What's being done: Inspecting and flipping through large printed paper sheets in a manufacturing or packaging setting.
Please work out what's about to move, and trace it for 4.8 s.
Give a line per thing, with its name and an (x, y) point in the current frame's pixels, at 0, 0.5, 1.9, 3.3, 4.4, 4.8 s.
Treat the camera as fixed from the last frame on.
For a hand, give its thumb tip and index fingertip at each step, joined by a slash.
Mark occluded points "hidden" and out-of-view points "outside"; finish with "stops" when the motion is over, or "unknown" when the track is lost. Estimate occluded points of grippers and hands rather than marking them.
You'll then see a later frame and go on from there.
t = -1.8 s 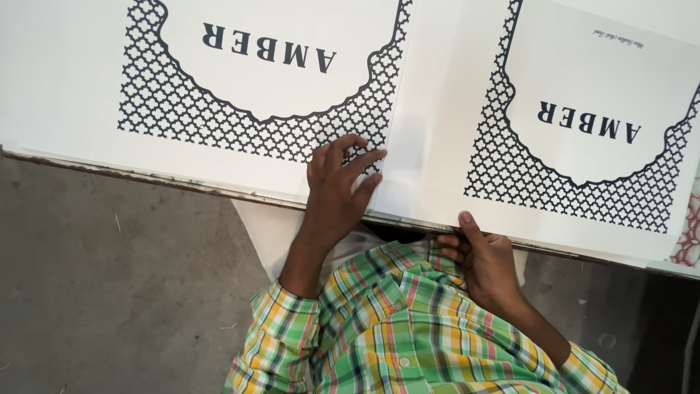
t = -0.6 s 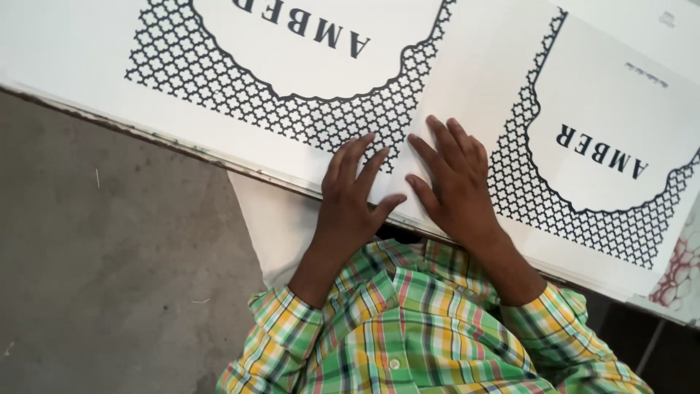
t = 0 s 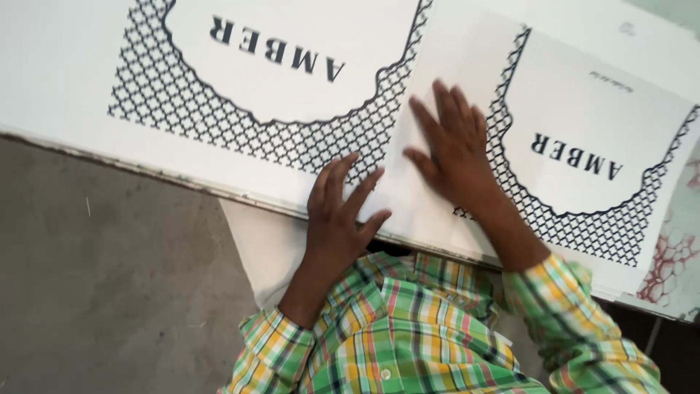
left hand: (388, 215)/(378, 171) (386, 211)/(384, 174) (379, 207)/(370, 166) (361, 211)/(371, 178) (365, 208)/(374, 174) (373, 209)/(372, 173)
right hand: (407, 152)/(416, 101) (421, 45)/outside (392, 209)/(389, 169) (379, 236)/(387, 188) (379, 226)/(386, 185) (381, 227)/(388, 186)

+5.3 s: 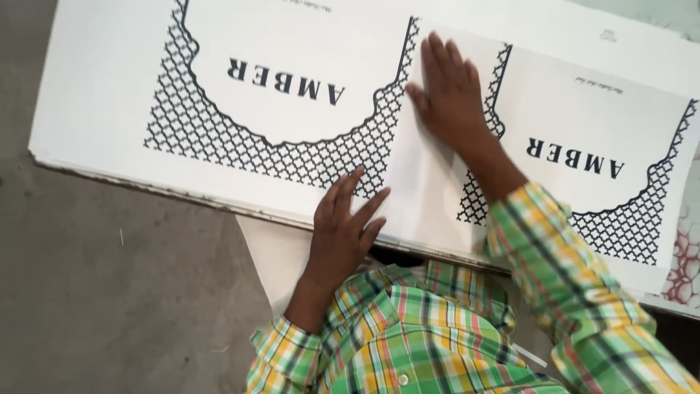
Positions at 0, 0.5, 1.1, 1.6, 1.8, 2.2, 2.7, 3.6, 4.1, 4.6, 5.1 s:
white AMBER printed sheet: hidden hidden outside outside outside outside outside (280, 27) (272, 33) (267, 19) (260, 5)
left hand: (382, 220)/(386, 190) (382, 216)/(385, 187) (377, 212)/(385, 185) (320, 180)/(322, 161) (298, 171)/(299, 160) (301, 165)/(305, 162) (302, 170)/(306, 168) (163, 141)/(131, 143) (141, 117)/(90, 142) (142, 109)/(97, 110) (138, 104)/(89, 103)
right hand: (409, 89)/(428, 42) (413, 35)/outside (411, 37)/outside (371, 226)/(372, 178) (426, 36)/outside outside outside (355, 230)/(341, 210) (398, 139)/(407, 96) (399, 128)/(406, 87) (394, 119)/(401, 80)

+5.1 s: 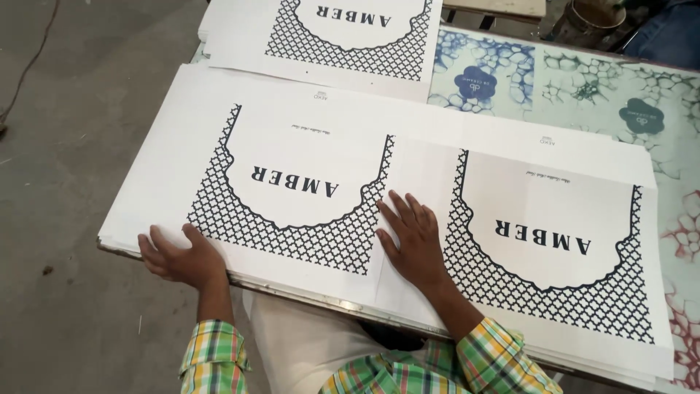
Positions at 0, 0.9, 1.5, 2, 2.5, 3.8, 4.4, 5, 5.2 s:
white AMBER printed sheet: hidden outside hidden hidden (493, 2) hidden (531, 211) (528, 221) (526, 223)
left hand: (188, 229)/(154, 229) (336, 230)/(325, 207) (345, 225)/(337, 206) (345, 229)/(337, 210) (341, 234)/(334, 216) (341, 243)/(331, 224) (360, 278)/(360, 269) (387, 303)/(381, 273) (387, 303)/(382, 275)
right hand: (379, 232)/(380, 203) (385, 219)/(387, 186) outside outside outside unknown

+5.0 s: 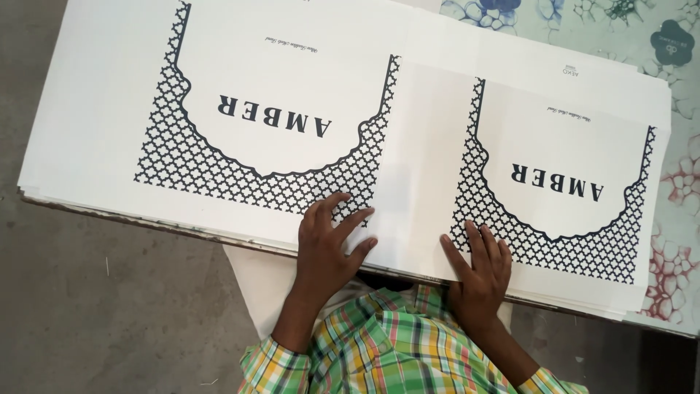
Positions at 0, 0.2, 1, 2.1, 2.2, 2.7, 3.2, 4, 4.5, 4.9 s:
white AMBER printed sheet: (545, 160) (540, 160) (521, 164) (508, 169) stops
left hand: (375, 242)/(369, 211) (374, 241)/(370, 211) (359, 233)/(360, 211) (373, 258)/(359, 219) (373, 259)/(360, 220) (363, 247)/(358, 221) (370, 257)/(370, 221) (376, 252)/(375, 223) (376, 250)/(364, 206) (354, 239)/(359, 209)
right hand: (466, 266)/(446, 237) (464, 269)/(444, 236) (461, 272)/(447, 236) (442, 284)/(444, 245) (440, 285)/(444, 246) (398, 272)/(393, 242) (392, 192)/(391, 155) (397, 81)/(407, 48) (391, 104)/(407, 63) (365, 255)/(390, 198)

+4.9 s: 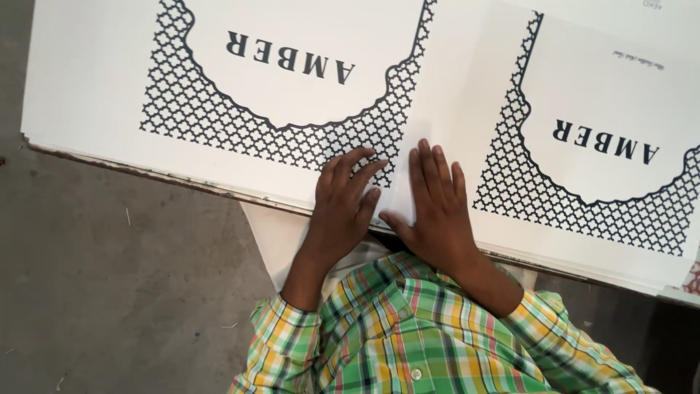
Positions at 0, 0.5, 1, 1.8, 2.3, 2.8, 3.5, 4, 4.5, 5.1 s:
white AMBER printed sheet: hidden hidden hidden hidden outside outside (289, 41) (281, 13) (278, 2) (279, 19)
left hand: (377, 193)/(384, 161) (388, 203)/(383, 164) (386, 201)/(384, 163) (339, 152)/(328, 136) (338, 155)/(336, 154) (338, 152)/(338, 152) (250, 120)/(210, 99) (232, 92)/(188, 68) (213, 87)/(180, 63) (288, 104)/(285, 73)
right hand: (387, 210)/(417, 150) (382, 217)/(411, 153) (382, 213)/(409, 152) (460, 57)/(455, 38) outside unknown

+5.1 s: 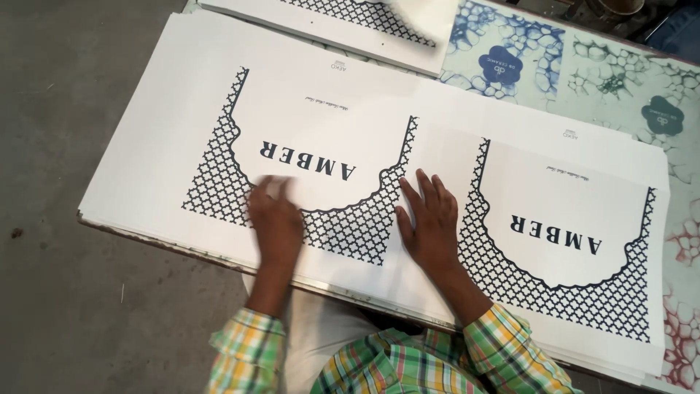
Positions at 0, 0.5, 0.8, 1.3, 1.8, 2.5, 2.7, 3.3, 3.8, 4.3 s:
white AMBER printed sheet: hidden hidden (432, 1) (506, 80) (663, 288) (521, 213) (525, 215) (523, 225) stops
left hand: (288, 204)/(289, 181) (378, 227)/(379, 209) (383, 225)/(382, 208) (378, 224)/(374, 206) (377, 236)/(374, 219) (374, 303)/(370, 277) (375, 302)/(370, 278) (377, 303)/(370, 278) (367, 318)/(368, 271) (376, 307)/(372, 273)
right hand: (397, 209)/(403, 180) (442, 95)/(438, 84) outside/(413, 8) (614, 95)/(625, 96) (602, 265)/(624, 253) (472, 310)/(495, 284) (474, 319)/(487, 290) (468, 323)/(459, 283) (459, 330)/(442, 279) (459, 330)/(439, 278)

